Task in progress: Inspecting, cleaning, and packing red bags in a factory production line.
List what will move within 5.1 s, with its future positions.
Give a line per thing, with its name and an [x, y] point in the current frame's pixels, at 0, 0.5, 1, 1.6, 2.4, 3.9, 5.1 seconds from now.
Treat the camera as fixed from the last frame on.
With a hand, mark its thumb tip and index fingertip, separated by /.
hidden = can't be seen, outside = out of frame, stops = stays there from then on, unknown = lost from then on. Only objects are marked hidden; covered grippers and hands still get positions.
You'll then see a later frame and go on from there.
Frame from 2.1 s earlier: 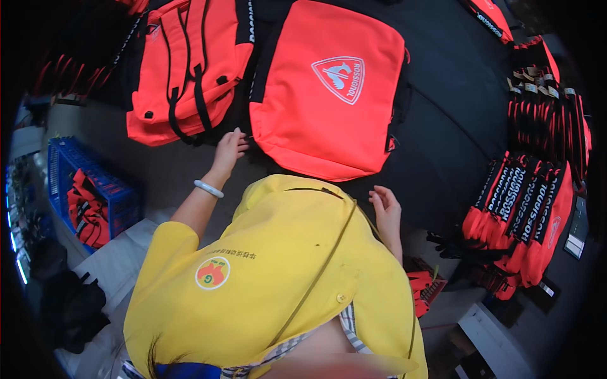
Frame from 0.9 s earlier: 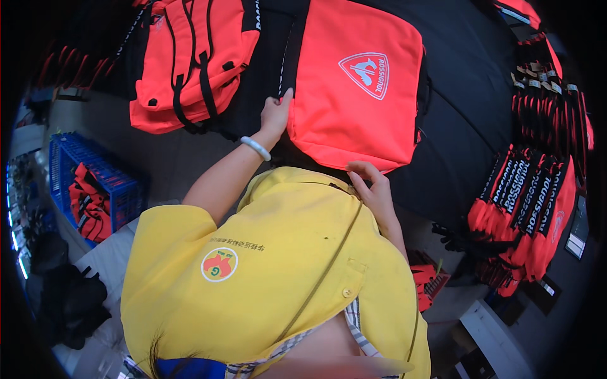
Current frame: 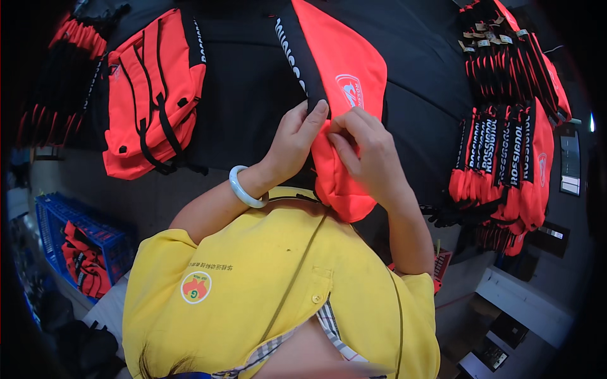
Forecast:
red Rossignol backpack: [341, 104] [341, 106] [338, 107] [334, 104] [316, 102] [296, 77] [311, 83]
left hand: [326, 105]/[325, 124] [319, 108]/[331, 114] [305, 98]/[321, 111] [305, 106]/[313, 104] [243, 110]/[249, 125] [315, 106]/[332, 134] [348, 113]/[358, 139]
right hand: [335, 138]/[339, 131] [336, 137]/[335, 127] [354, 125]/[352, 129] [355, 121]/[352, 124] [329, 202]/[336, 202] [351, 135]/[343, 132] [366, 148]/[368, 141]

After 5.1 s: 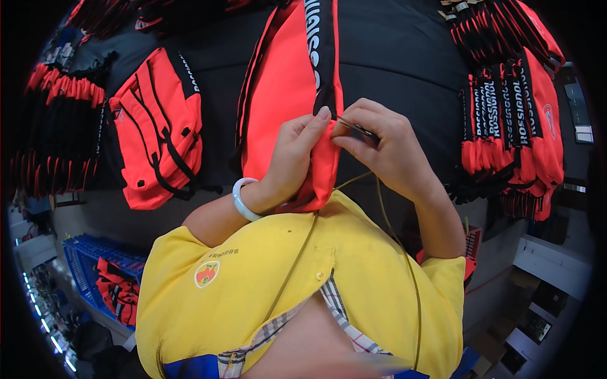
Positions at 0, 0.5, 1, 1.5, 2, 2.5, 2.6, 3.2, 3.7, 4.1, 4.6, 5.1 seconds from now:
red Rossignol backpack: [294, 90] [294, 98] stops
small black thread snips: [360, 130] [406, 133] [368, 151] [361, 149] [356, 149] [376, 130] [391, 140] [386, 148] [364, 150] [359, 141] [364, 151] [359, 146]
left hand: [321, 110]/[337, 132] [321, 118]/[327, 150] [318, 117]/[329, 144] [320, 120]/[331, 146] [319, 121]/[333, 147] [317, 123]/[323, 155] [318, 122]/[323, 154] [320, 126]/[327, 154] [319, 121]/[331, 142] [322, 121]/[334, 145] stops
right hand: [346, 139]/[346, 131] [379, 126]/[386, 121] [364, 156]/[378, 147] [363, 155]/[375, 144] [362, 158]/[372, 146] [366, 144]/[382, 130] [360, 144]/[373, 130] [373, 156]/[377, 150] [360, 155]/[369, 136] [356, 151]/[365, 133] [360, 160]/[371, 140] [362, 157]/[371, 139]

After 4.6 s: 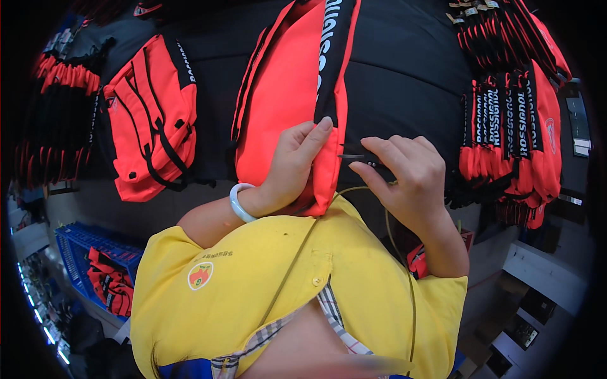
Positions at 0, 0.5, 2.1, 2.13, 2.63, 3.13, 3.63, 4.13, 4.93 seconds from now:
small black thread snips: [365, 158] [361, 152] [374, 151] [371, 151] [365, 154] [372, 143] [370, 153] [361, 152] [360, 149]

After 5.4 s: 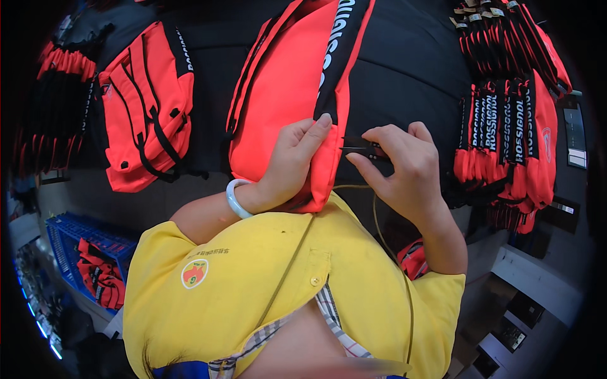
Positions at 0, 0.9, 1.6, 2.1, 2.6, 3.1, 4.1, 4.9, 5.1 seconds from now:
red Rossignol backpack: [292, 93] [294, 97] [294, 100] [293, 102] [293, 106] [290, 104] [269, 94] stops
small black thread snips: [368, 149] [370, 151] [368, 156] [391, 145] [364, 165] [365, 154] [357, 144] [346, 140] [359, 127]
left hand: [324, 117]/[329, 147] [326, 121]/[331, 151] [328, 124]/[332, 152] [327, 127]/[332, 156] [328, 129]/[333, 156] [326, 125]/[336, 150] [302, 108]/[314, 135] [310, 108]/[313, 137] [308, 108]/[313, 138]
right hand: [357, 157]/[375, 143] [357, 159]/[370, 142] [360, 163]/[372, 149] [373, 146]/[387, 129] [343, 171]/[349, 159] [344, 160]/[347, 149] [350, 149]/[365, 139] [351, 147]/[366, 146] [360, 138]/[381, 140]

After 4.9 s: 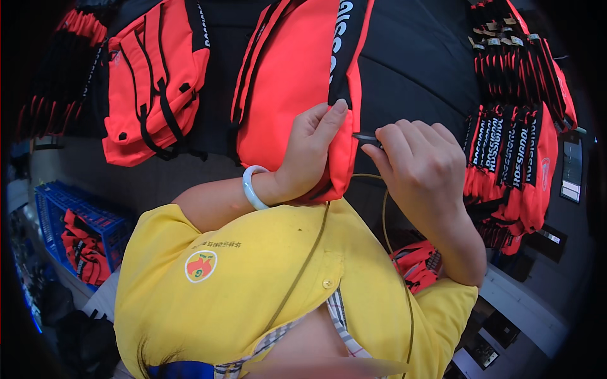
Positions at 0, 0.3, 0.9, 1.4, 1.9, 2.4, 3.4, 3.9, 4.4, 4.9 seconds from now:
red Rossignol backpack: [302, 81] [298, 81] [300, 81] [297, 82] [297, 84] [295, 87] [290, 87] [294, 90] [292, 90] [288, 89]
small black thread snips: [374, 140] [390, 131] [377, 139] [382, 130] [375, 142] [380, 135] [394, 116] [375, 140] [380, 147] [376, 155]
left hand: [341, 103]/[339, 133] [339, 102]/[338, 133] [339, 103]/[338, 134] [336, 106]/[336, 137] [337, 107]/[336, 138] [335, 110]/[334, 141] [331, 109]/[331, 142] [334, 114]/[338, 142] [329, 113]/[338, 141] [326, 112]/[330, 142]
right hand: [376, 149]/[394, 149] [388, 141]/[411, 147] [376, 149]/[397, 149] [382, 140]/[404, 145] [373, 150]/[394, 149] [378, 144]/[400, 147] [379, 133]/[396, 120] [352, 149]/[357, 141] [353, 155]/[358, 145] [367, 156]/[383, 148]

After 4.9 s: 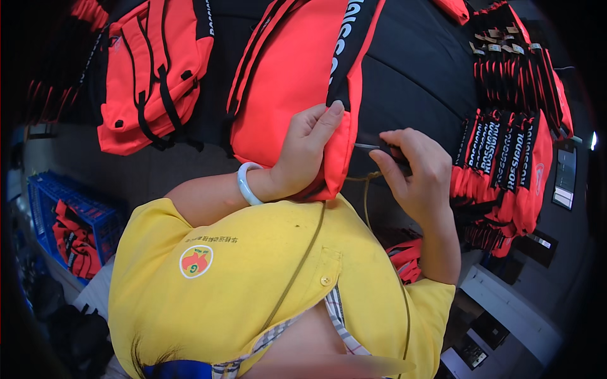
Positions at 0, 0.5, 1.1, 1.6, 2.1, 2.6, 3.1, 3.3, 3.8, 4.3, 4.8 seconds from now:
small black thread snips: [384, 150] [377, 146] [378, 144] [372, 143] [378, 145] [370, 141] [376, 146] [374, 145] [391, 132] [369, 139] [394, 143]
right hand: [375, 150]/[391, 143] [372, 149]/[395, 154] [372, 148]/[398, 156] [376, 152]/[396, 155] [374, 153]/[398, 153] [372, 151]/[394, 152] [371, 153]/[396, 155] [371, 153]/[395, 155] [378, 141]/[400, 128] [360, 143]/[364, 131] [386, 147]/[395, 140]

